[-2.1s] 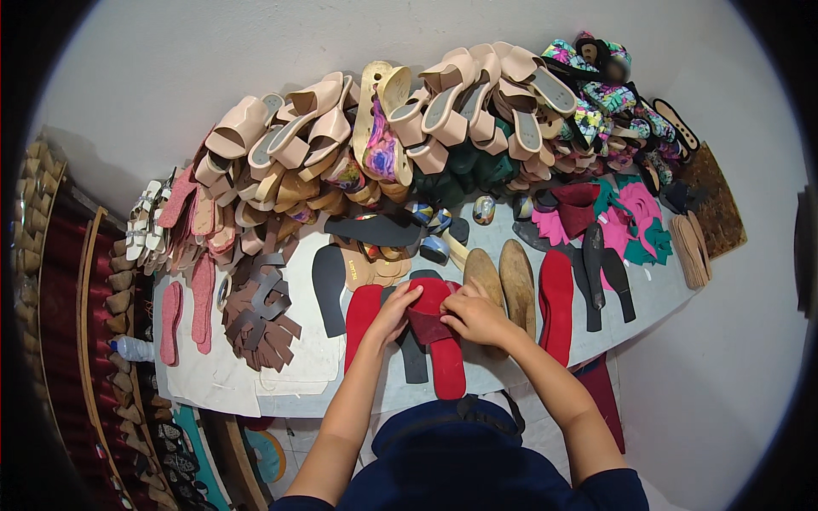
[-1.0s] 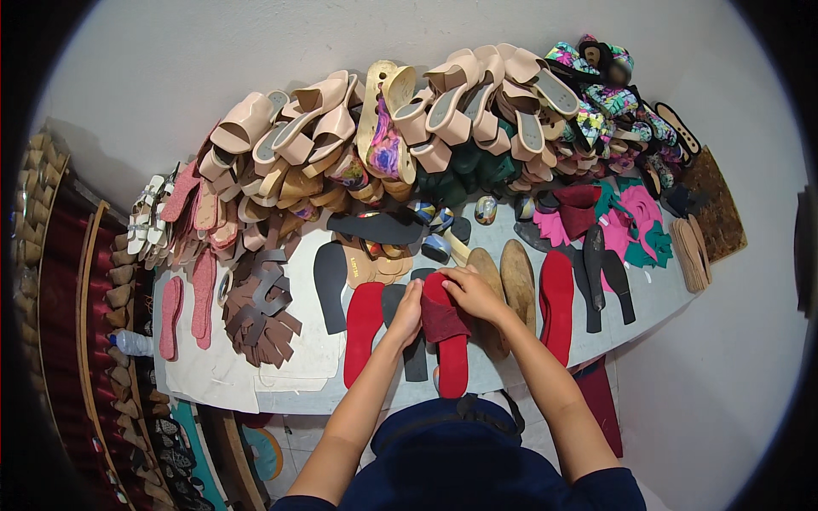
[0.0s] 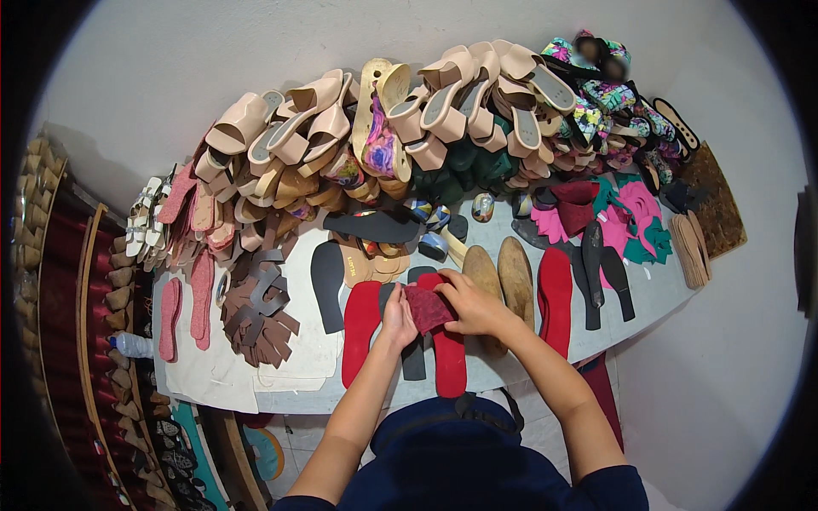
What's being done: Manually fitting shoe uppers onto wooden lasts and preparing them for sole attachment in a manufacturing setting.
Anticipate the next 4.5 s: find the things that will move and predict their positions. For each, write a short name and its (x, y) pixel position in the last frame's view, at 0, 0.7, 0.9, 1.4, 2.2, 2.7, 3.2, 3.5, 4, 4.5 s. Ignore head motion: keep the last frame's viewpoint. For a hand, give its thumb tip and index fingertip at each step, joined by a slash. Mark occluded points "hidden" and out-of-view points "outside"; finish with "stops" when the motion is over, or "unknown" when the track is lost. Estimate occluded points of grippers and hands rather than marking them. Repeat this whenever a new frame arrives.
red insole: (447, 340) (452, 334) (449, 327) (457, 326) (453, 317) (445, 316) (448, 318) (443, 321) (440, 341) (413, 352)
maroon shoe upper: (428, 308) (442, 294) (443, 285) (450, 286) (444, 280) (445, 281) (450, 281) (446, 287) (439, 309) (412, 321)
left hand: (395, 283)/(421, 281) (456, 341)/(431, 310) (450, 335)/(418, 299) (459, 331)/(439, 300) (460, 319)/(436, 292) (452, 316)/(430, 291) (456, 317)/(438, 292) (450, 318)/(429, 290) (416, 336)/(415, 311) (386, 311)/(403, 312)
right hand: (446, 326)/(438, 288) (459, 311)/(450, 275) (457, 304)/(448, 271) (461, 305)/(451, 272) (453, 299)/(445, 265) (457, 302)/(463, 258) (454, 300)/(473, 262) (453, 302)/(468, 274) (448, 322)/(454, 300) (419, 332)/(426, 310)

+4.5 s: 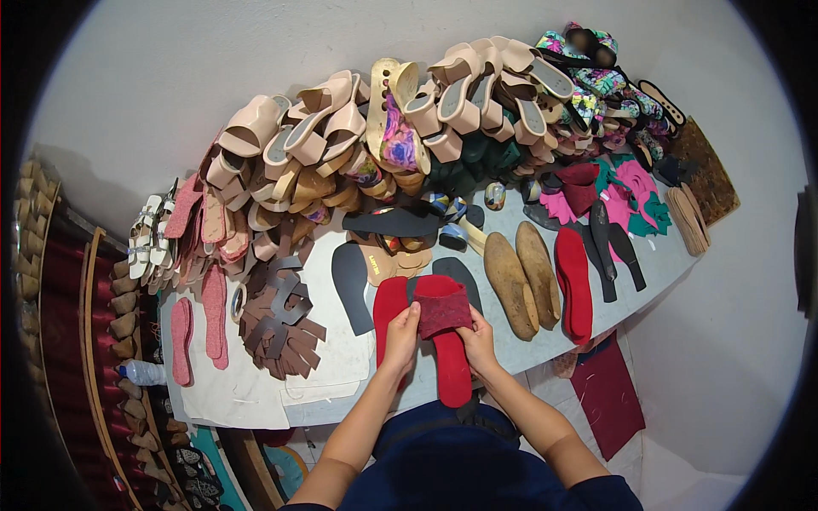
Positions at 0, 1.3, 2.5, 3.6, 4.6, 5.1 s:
red insole: (447, 342) (434, 341) (403, 320) (412, 320) (408, 312) (423, 301)
maroon shoe upper: (442, 312) (428, 312) (391, 287) (398, 291) (395, 281) (412, 270)
black outsole: (460, 286) (460, 286) (472, 283) (441, 305) (483, 289) (490, 291)
left hand: (416, 304)/(431, 304) (419, 338)/(425, 326) (389, 314)/(398, 315) (400, 314)/(410, 313) (397, 305)/(411, 303) (411, 293)/(421, 292)
right hand: (451, 321)/(454, 300) (440, 323)/(438, 310) (474, 280)/(480, 261) (440, 285)/(436, 285) (493, 254)/(456, 268) (500, 261)/(461, 272)

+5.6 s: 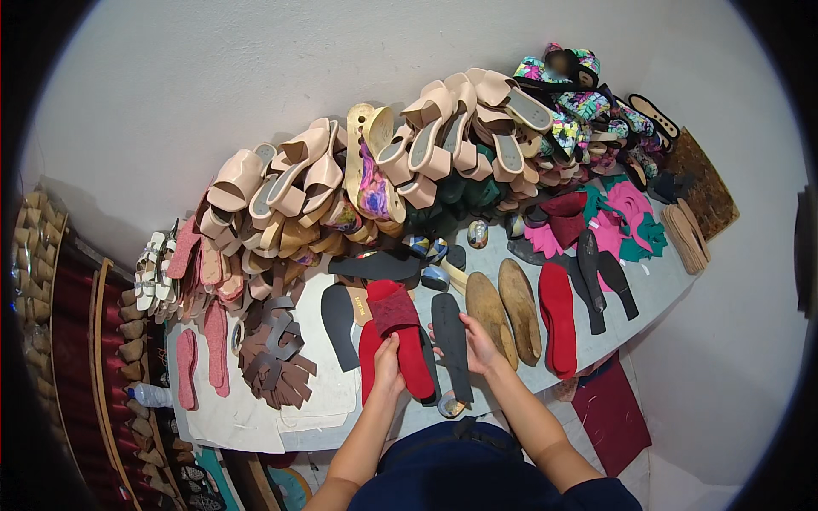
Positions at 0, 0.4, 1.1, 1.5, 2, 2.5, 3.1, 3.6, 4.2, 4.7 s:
red insole: (405, 340) (398, 345) (424, 347) (428, 347) (443, 348) (429, 370) (434, 366) (441, 347) (433, 345) (429, 344)
maroon shoe upper: (394, 312) (388, 312) (419, 318) (425, 317) (440, 315) (421, 341) (427, 336) (432, 314) (424, 311) (418, 312)
black outsole: (451, 342) (445, 343) (440, 358) (446, 361) hidden hidden (418, 376) (424, 363) (408, 349) (414, 356)
left hand: (394, 333)/(405, 331) (401, 337)/(410, 333) (415, 338)/(427, 337) (417, 337)/(427, 340) (412, 344)/(422, 342) (394, 322)/(422, 321) (399, 314)/(429, 315) (409, 334)/(418, 326) (389, 318)/(421, 308) (393, 317)/(422, 309)
right hand: (466, 311)/(435, 318) (463, 310)/(430, 316) (442, 301)/(420, 298) (441, 317)/(424, 313) (443, 336)/(437, 318) (427, 358)/(424, 349) (422, 390)/(460, 337) (435, 371)/(461, 320) (428, 369)/(450, 318) (424, 367)/(449, 317)

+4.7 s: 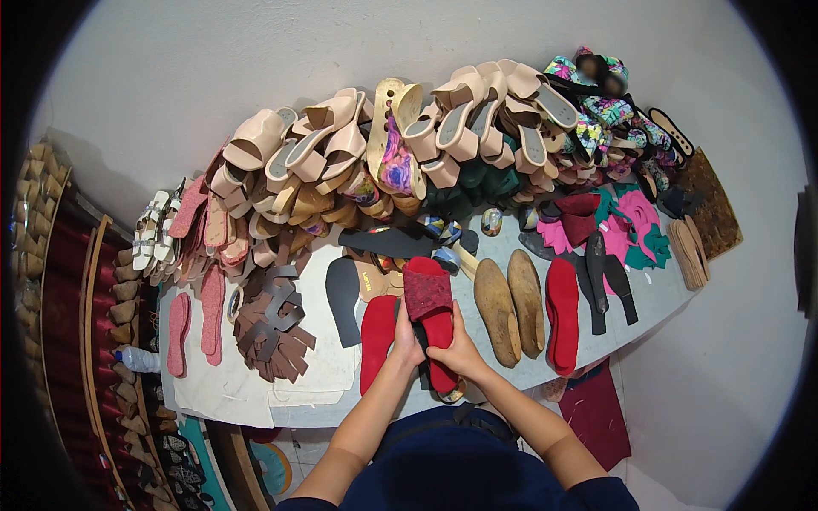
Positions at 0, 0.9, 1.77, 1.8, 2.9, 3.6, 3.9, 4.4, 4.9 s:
red insole: (436, 326) (444, 319) (434, 323) (433, 323) (434, 320) (423, 325) (437, 321) (470, 317) (416, 293)
maroon shoe upper: (428, 293) (436, 283) (429, 290) (428, 289) (423, 285) (411, 294) (429, 290) (465, 285) (433, 266)
black outsole: (419, 337) (416, 328) hidden hidden hidden hidden hidden hidden (436, 296)
left hand: (402, 296)/(431, 290) (409, 299)/(413, 294) (412, 305)/(429, 298) (412, 304)/(429, 297) (436, 319)/(419, 295) (433, 317)/(442, 310) (447, 311)/(454, 306) (456, 314)/(439, 309) (421, 298)/(428, 292)
right hand: (429, 349)/(457, 301) (438, 341)/(463, 294) (422, 348)/(458, 301) (422, 347)/(458, 299) (442, 344)/(458, 310) (434, 369)/(435, 348) (451, 354)/(452, 333) (476, 293)/(483, 281) (440, 330)/(439, 302)

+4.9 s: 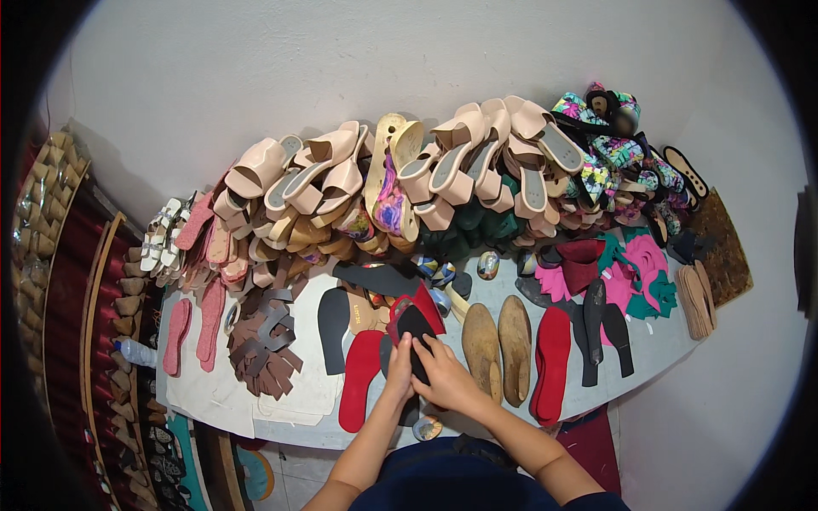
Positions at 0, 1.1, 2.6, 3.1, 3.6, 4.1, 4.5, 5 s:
red insole: (404, 330) (406, 351) (433, 371) (433, 375) (438, 379) (409, 360) (405, 355) (417, 350)
maroon shoe upper: (423, 305) (396, 303) (448, 331) (445, 323) (432, 323) (434, 319) (433, 316) (446, 310)
black outsole: (418, 337) (445, 333) (468, 376) stops
left hand: (407, 336)/(417, 330) (365, 320)/(409, 317) (437, 371)/(419, 333) (433, 365)/(428, 359) (431, 377)/(445, 355) (391, 346)/(423, 348) (406, 347)/(421, 345) (387, 333)/(434, 341)
right hand: (421, 369)/(422, 342) (437, 348)/(449, 327) (457, 316)/(459, 326) (454, 311)/(450, 308) (446, 327)/(437, 304) (490, 348)/(497, 327) (481, 360)/(499, 335) (486, 350)/(506, 322)

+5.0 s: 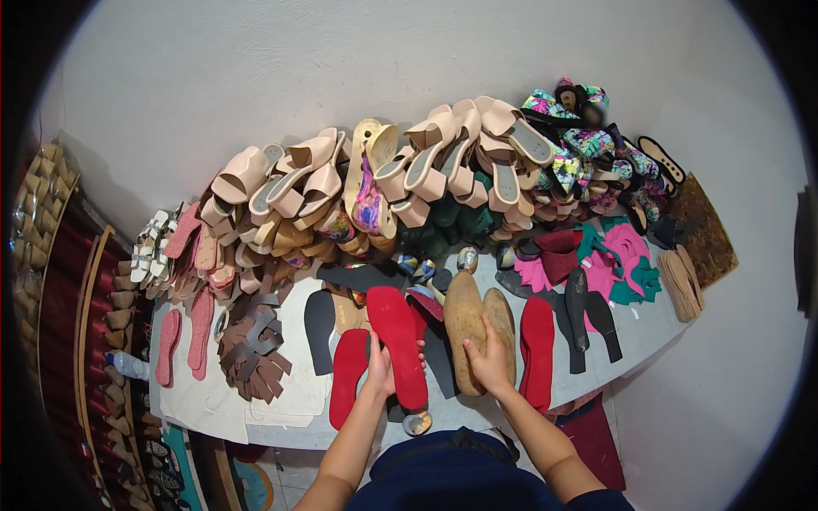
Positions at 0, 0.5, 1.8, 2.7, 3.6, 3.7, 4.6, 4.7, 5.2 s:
red insole: (400, 347) (414, 349) (384, 333) (394, 328) (406, 325) stops
maroon shoe upper: (426, 307) (440, 309) (436, 311) (386, 264) (428, 352) stops
wooden shoe last: (500, 332) (500, 332) (408, 346) (412, 364) (424, 380) stops
left hand: (370, 332)/(416, 337) (384, 332)/(429, 335) (382, 337)/(421, 328) (381, 349)/(430, 355) (383, 363)/(444, 367) (388, 361)/(445, 366) (394, 363)/(449, 369) (398, 363)/(446, 369) (403, 361)/(445, 371)
right hand: (467, 343)/(486, 314) (468, 347)/(481, 323) (412, 363)/(406, 338) (415, 269)/(412, 258) (466, 362)/(455, 348) (463, 366)/(453, 349) (457, 360)/(454, 339) stops

